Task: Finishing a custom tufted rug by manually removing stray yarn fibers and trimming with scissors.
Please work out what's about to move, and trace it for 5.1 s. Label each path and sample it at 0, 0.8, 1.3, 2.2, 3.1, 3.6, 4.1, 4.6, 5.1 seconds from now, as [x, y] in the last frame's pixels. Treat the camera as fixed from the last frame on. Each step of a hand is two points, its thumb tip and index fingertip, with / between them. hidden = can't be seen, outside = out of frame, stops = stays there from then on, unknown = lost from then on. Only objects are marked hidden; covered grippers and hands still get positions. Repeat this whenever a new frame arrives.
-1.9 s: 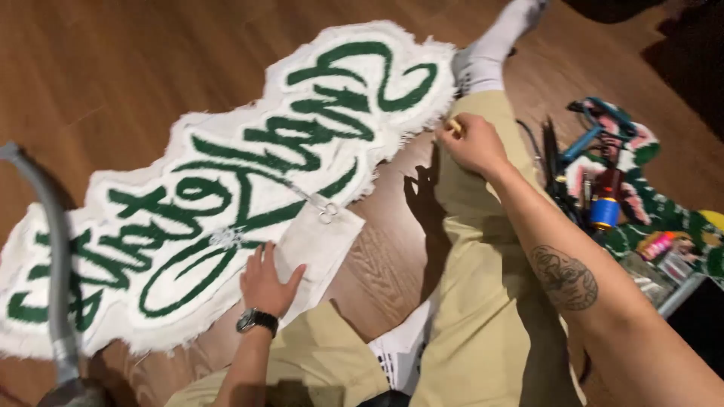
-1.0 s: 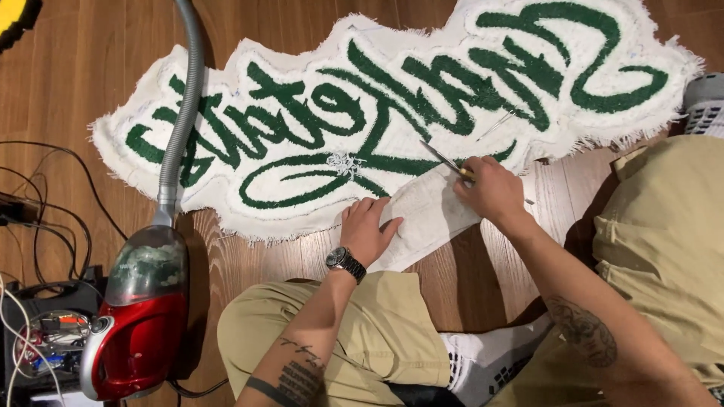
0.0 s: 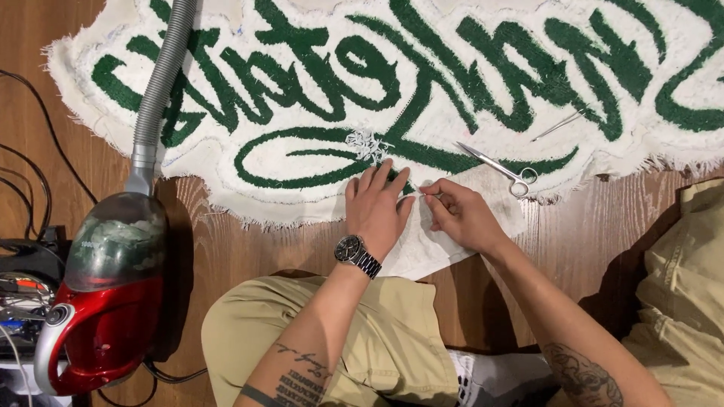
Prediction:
left hand: [412, 196]/[407, 171] [393, 193]/[386, 170] [386, 193]/[377, 172] [382, 198]/[375, 172] [386, 197]/[373, 172] [385, 196]/[372, 173] [386, 189]/[376, 179] [376, 183]/[376, 187] [365, 179]/[367, 183]
right hand: [430, 201]/[422, 196] [406, 195]/[403, 192] [396, 194]/[396, 189] [389, 189]/[396, 189] [398, 191]/[405, 192] [395, 185]/[400, 190] [401, 179]/[402, 185] [395, 189]/[401, 192] [393, 191]/[400, 193]

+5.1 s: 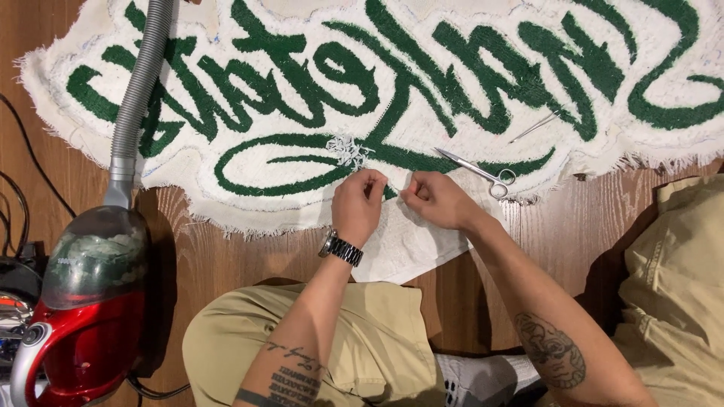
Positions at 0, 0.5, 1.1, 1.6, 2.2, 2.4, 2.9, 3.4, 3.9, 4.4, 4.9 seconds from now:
left hand: [380, 181]/[382, 186] [374, 176]/[377, 163] [400, 207]/[388, 173] [400, 211]/[388, 175] [399, 209]/[388, 175] [401, 210]/[388, 175] [399, 206]/[389, 178] [396, 190]/[396, 191] [394, 195]/[393, 199] [369, 178]/[375, 161] [395, 200]/[391, 173]

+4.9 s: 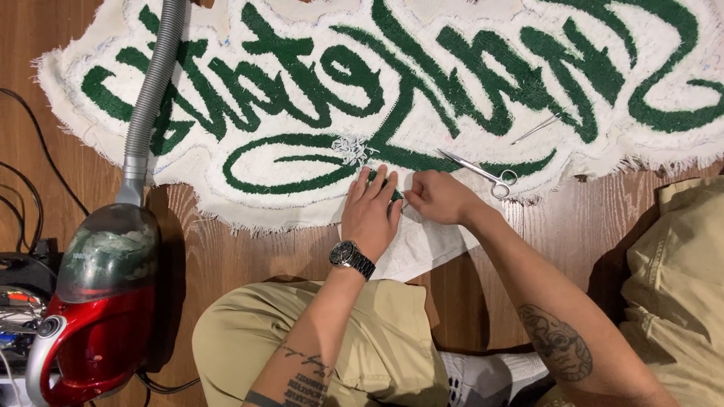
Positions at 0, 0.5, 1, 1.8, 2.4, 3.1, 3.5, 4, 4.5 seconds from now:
left hand: [400, 200]/[396, 173] [401, 201]/[394, 174] [400, 202]/[395, 176] [400, 201]/[394, 175] [368, 165]/[360, 155] [399, 200]/[394, 173] stops

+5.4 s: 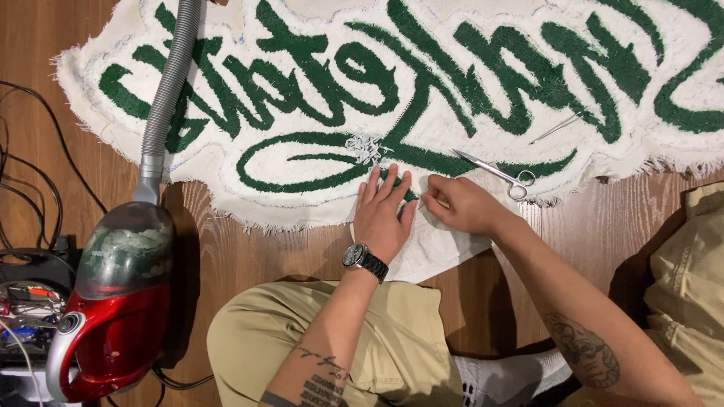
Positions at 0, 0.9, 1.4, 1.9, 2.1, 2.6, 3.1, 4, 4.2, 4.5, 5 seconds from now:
left hand: [415, 202]/[408, 174] [418, 197]/[413, 183] [410, 192]/[409, 193] [397, 183]/[398, 184] [373, 169]/[373, 157] [420, 217]/[416, 215] [411, 220]/[402, 208] [414, 201]/[411, 182] [418, 204]/[410, 185] [414, 203]/[407, 207] [409, 203]/[405, 179]
right hand: [427, 203]/[437, 202] [434, 194]/[436, 200] [433, 194]/[438, 198] [432, 196]/[440, 199] [431, 204]/[438, 208] [448, 204]/[453, 211] [437, 204]/[443, 212] [426, 200]/[433, 206] [432, 195]/[437, 203] [435, 195]/[442, 204] [421, 200]/[430, 207]

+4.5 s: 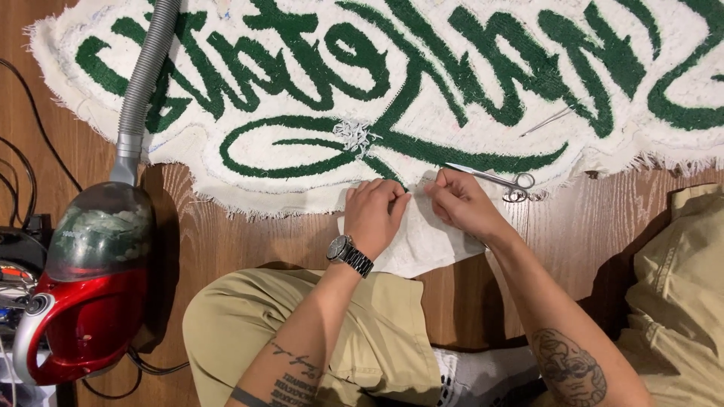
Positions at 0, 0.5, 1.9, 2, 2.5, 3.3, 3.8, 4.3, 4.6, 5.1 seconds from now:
left hand: [408, 196]/[401, 200] [404, 196]/[400, 172] stops
right hand: [430, 189]/[437, 198] [415, 193]/[424, 201] [417, 190]/[425, 199] [417, 197]/[425, 204] [413, 196]/[422, 204] [415, 189]/[424, 201] [414, 194]/[423, 202] [416, 191]/[424, 199] [415, 193]/[423, 202] [420, 189]/[424, 201]

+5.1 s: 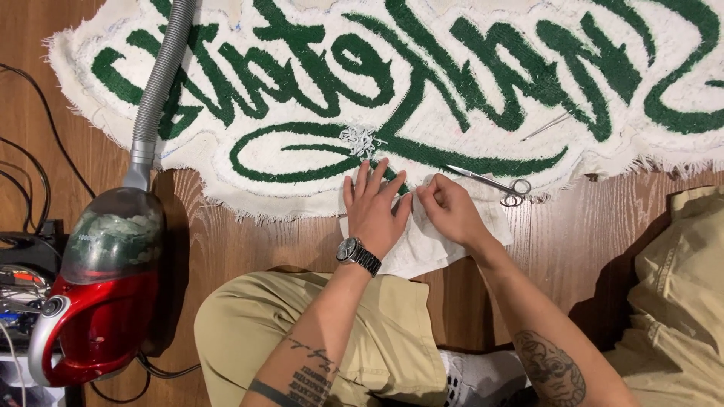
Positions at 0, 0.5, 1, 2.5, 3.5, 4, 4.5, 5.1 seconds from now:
silver scissors: [492, 184] [492, 184] [492, 184] [492, 184] [492, 184] [492, 184] [491, 184] [452, 214]
thin wooden-handled needle tool: hidden hidden hidden hidden hidden [460, 230] [468, 226] [479, 223]
left hand: [409, 195]/[404, 173] [407, 184]/[405, 189] [402, 182]/[401, 186] [404, 187]/[402, 191] [395, 181]/[395, 184] [385, 170]/[393, 157] [404, 190]/[405, 192] [404, 188]/[405, 188]
right hand: [422, 192]/[426, 203] [422, 188]/[427, 200] [421, 187]/[426, 201] [420, 184]/[427, 199] [419, 184]/[427, 198] [433, 190]/[439, 193] [514, 200]/[511, 183] [469, 245]/[485, 233]

